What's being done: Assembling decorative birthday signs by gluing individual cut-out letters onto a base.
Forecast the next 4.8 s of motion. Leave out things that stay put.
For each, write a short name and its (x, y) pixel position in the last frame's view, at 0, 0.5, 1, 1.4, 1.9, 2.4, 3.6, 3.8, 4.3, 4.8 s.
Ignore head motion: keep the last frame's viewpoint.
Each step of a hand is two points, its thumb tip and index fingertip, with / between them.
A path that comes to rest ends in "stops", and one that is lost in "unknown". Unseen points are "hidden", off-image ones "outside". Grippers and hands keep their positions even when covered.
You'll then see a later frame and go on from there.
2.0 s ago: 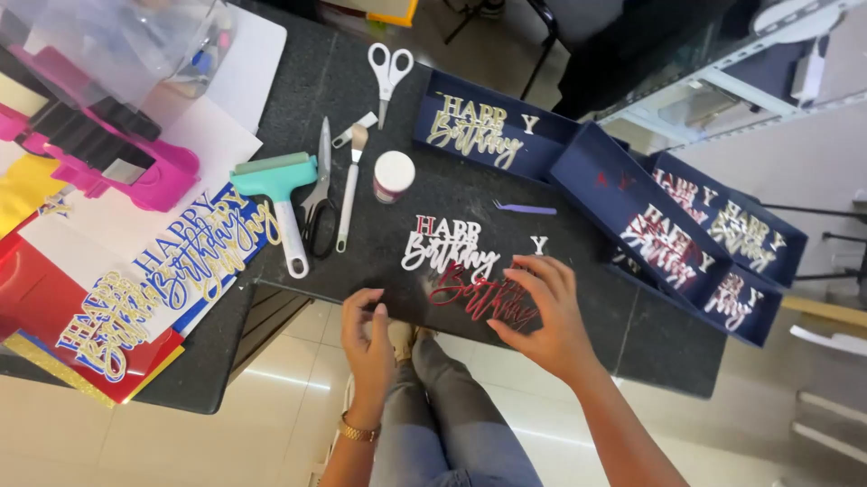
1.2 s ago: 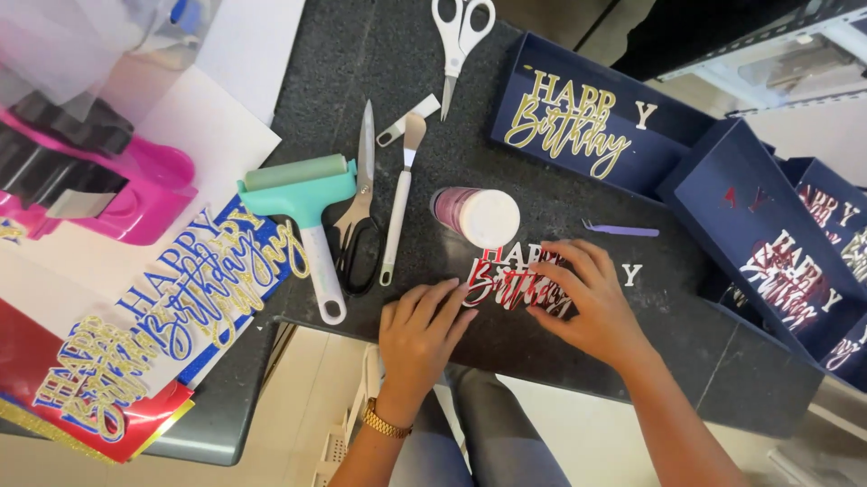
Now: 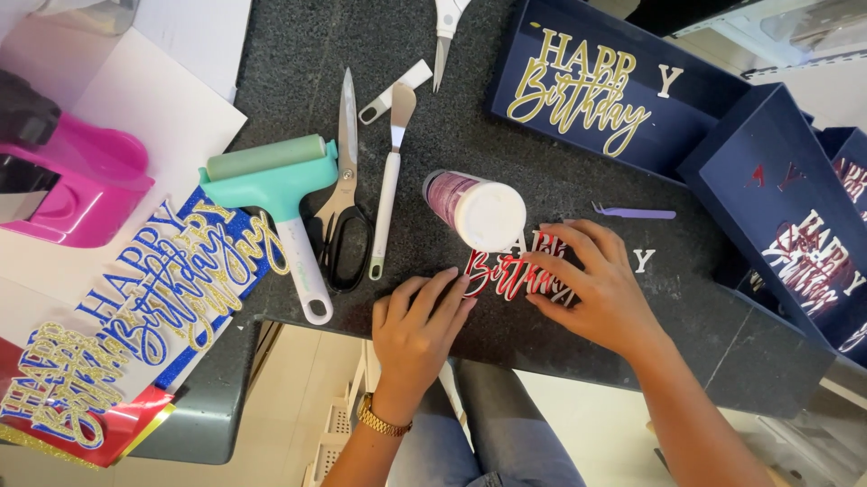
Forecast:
red foil Birthday lettering cut-out: (519, 275) (520, 275) (521, 275) (527, 274) (533, 273) (543, 270) (551, 271) (537, 268) (531, 279) (589, 344)
white Happy Birthday base cut-out: (520, 265) (520, 265) (520, 265) (520, 265) (520, 265) (520, 265) (520, 265) (520, 265) (527, 269) (581, 325)
left hand: (470, 293)/(465, 278) (470, 290)/(473, 267) (473, 290)/(474, 268) (509, 295)/(510, 259) (505, 297)/(509, 261) (530, 291)/(535, 248) (547, 296)/(553, 247) (532, 289)/(533, 242) (495, 313)/(489, 260) (517, 309)/(514, 255)
right hand: (532, 292)/(525, 259) (529, 292)/(526, 265) (528, 291)/(526, 265) (529, 293)/(525, 258) (528, 291)/(528, 255) (556, 294)/(567, 261) (566, 325)/(587, 285) (571, 313)/(579, 284) (562, 284)/(599, 265) (660, 366)/(718, 340)

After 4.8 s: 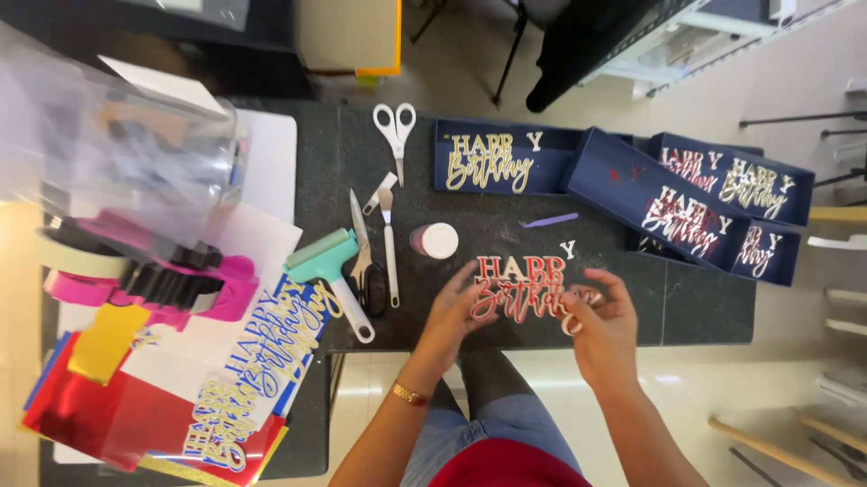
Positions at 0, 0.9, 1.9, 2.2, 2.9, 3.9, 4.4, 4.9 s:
red foil Birthday lettering cut-out: (526, 298) (754, 311) (761, 321) (790, 327) (794, 325) (833, 341) (773, 343) (785, 348)
white Happy Birthday base cut-out: (523, 291) (689, 278) (691, 290) (710, 295) (711, 292) (737, 302) (701, 311) (707, 314)
left hand: (477, 288)/(473, 263) (751, 337)/(705, 261) outside/(861, 274) outside outside outside outside outside
right hand: (565, 297)/(590, 273) (743, 326)/(739, 300) (712, 327)/(731, 316) (744, 325)/(750, 299) (777, 336)/(781, 316) outside (807, 286)/(798, 288) (834, 287)/(822, 287)

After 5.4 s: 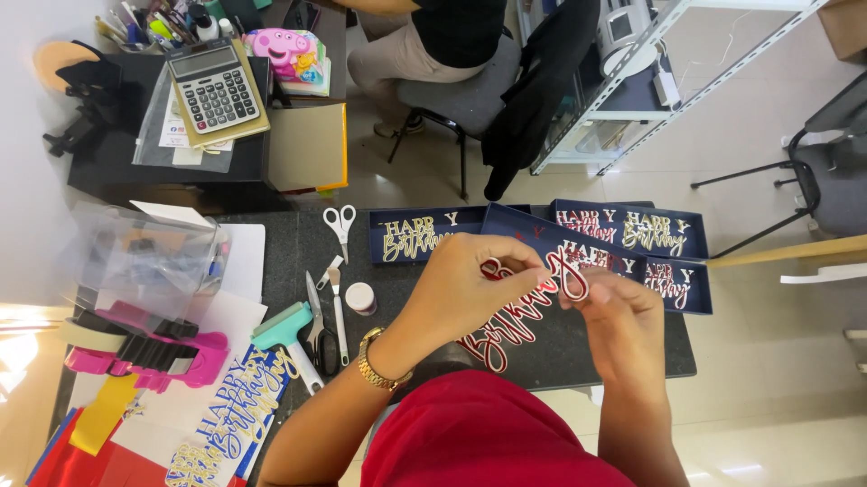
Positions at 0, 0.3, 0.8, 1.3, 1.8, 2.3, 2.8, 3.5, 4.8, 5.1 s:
red foil Birthday lettering cut-out: (526, 306) (532, 305) (541, 288) (543, 290) (549, 295) (553, 301) (546, 301) (560, 283) (564, 294) (566, 297)
white Happy Birthday base cut-out: (524, 304) (530, 303) (539, 288) (542, 290) (548, 295) (552, 301) (542, 299) (556, 281) (560, 291) (562, 294)
left hand: (542, 274)/(546, 272) (542, 280)/(548, 264) (549, 295)/(557, 272) (554, 287)/(559, 269) (562, 289)/(566, 272) (564, 276)/(570, 269) (549, 247)/(551, 240) (530, 280)/(534, 267) (536, 284)/(542, 273) (552, 292)/(549, 271)
right hand: (596, 289)/(575, 291) (583, 292)/(581, 293) (581, 296)/(576, 305) (584, 289)/(580, 293) (590, 288)/(590, 291) (592, 285)/(589, 292) (571, 298)/(561, 282) (558, 289)/(567, 283) (561, 279)/(565, 273) (571, 273)/(573, 274)

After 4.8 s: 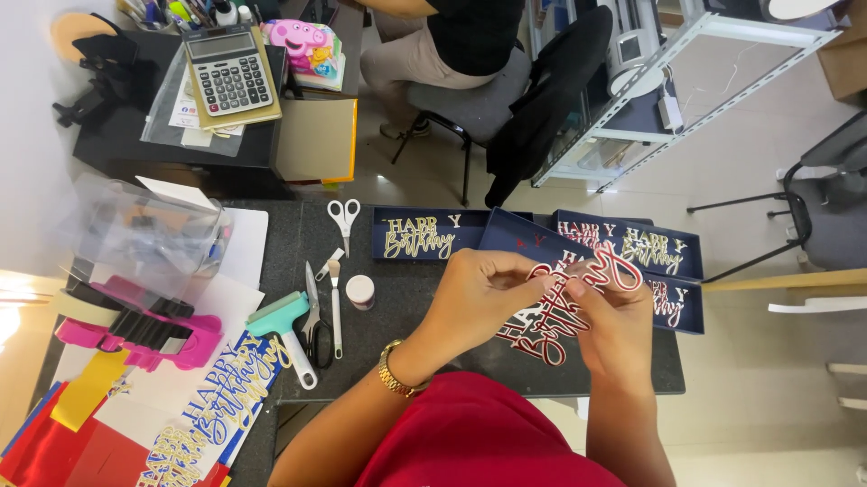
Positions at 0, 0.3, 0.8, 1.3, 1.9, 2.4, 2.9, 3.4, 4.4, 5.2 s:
red foil Birthday lettering cut-out: (569, 298) (572, 300) (580, 280) (602, 266) (631, 256) (621, 241) (618, 241) (619, 226) (631, 242) (628, 259)
white Happy Birthday base cut-out: (565, 295) (568, 297) (577, 276) (599, 262) (628, 250) (618, 236) (614, 236) (614, 221) (628, 236) (625, 254)
left hand: (544, 285)/(550, 275) (561, 293)/(557, 273) (556, 284)/(554, 266) (562, 291)/(546, 230) (561, 282)/(554, 233) (557, 271)/(552, 218) (575, 277)/(557, 202) (575, 267)/(536, 187) (572, 279)/(539, 189) (578, 287)/(527, 172)
right hand: (565, 284)/(570, 278) (576, 278)/(579, 279) (576, 289)/(584, 287) (591, 282)/(595, 284) (610, 285)/(599, 266) (560, 298)/(556, 298) (559, 301)/(560, 301) (567, 301)/(566, 296) (600, 276)/(596, 266) (613, 285)/(622, 283)

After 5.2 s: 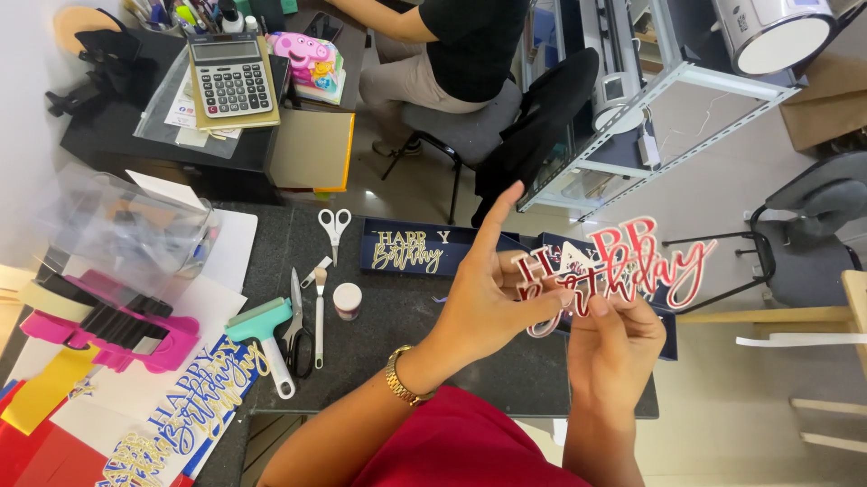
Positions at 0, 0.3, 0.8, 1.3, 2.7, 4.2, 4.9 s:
red foil Birthday lettering cut-out: (612, 275) (607, 281) (592, 286) (589, 288) (577, 284) (580, 351) (591, 329)
white Happy Birthday base cut-out: (610, 269) (604, 276) (589, 280) (587, 283) (574, 278) (580, 350) (588, 325)
left hand: (567, 297)/(521, 187) (571, 294)/(518, 183) (564, 297)/(517, 193) (562, 294)/(517, 196) (553, 293)/(511, 187) (544, 332)/(515, 212) (554, 338)/(522, 214)
right hand: (597, 300)/(605, 298) (586, 303)/(593, 301) (594, 297)/(667, 252) (615, 298)/(614, 306) (677, 308)/(657, 309) (632, 394)/(644, 391) (633, 351)/(634, 342)

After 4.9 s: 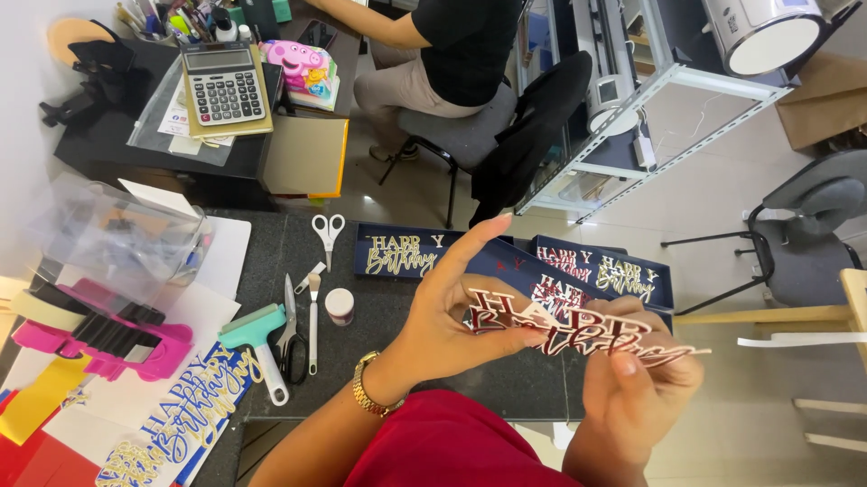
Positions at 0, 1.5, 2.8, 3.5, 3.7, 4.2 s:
red foil Birthday lettering cut-out: (576, 333) (553, 271) (573, 279) (613, 326) (604, 347) (550, 384)
white Happy Birthday base cut-out: (573, 329) (550, 266) (571, 273) (612, 318) (603, 340) (548, 376)
left hand: (538, 343)/(505, 218) (518, 286)/(466, 198) (499, 271)/(472, 204) (536, 348)/(541, 348) (523, 358)/(518, 379) (493, 368)/(484, 396)
right hand: (618, 354)/(620, 345) (625, 301)/(598, 292) (565, 286)/(571, 289) (605, 337)/(640, 284) (584, 359)/(614, 323) (524, 390)/(536, 384)

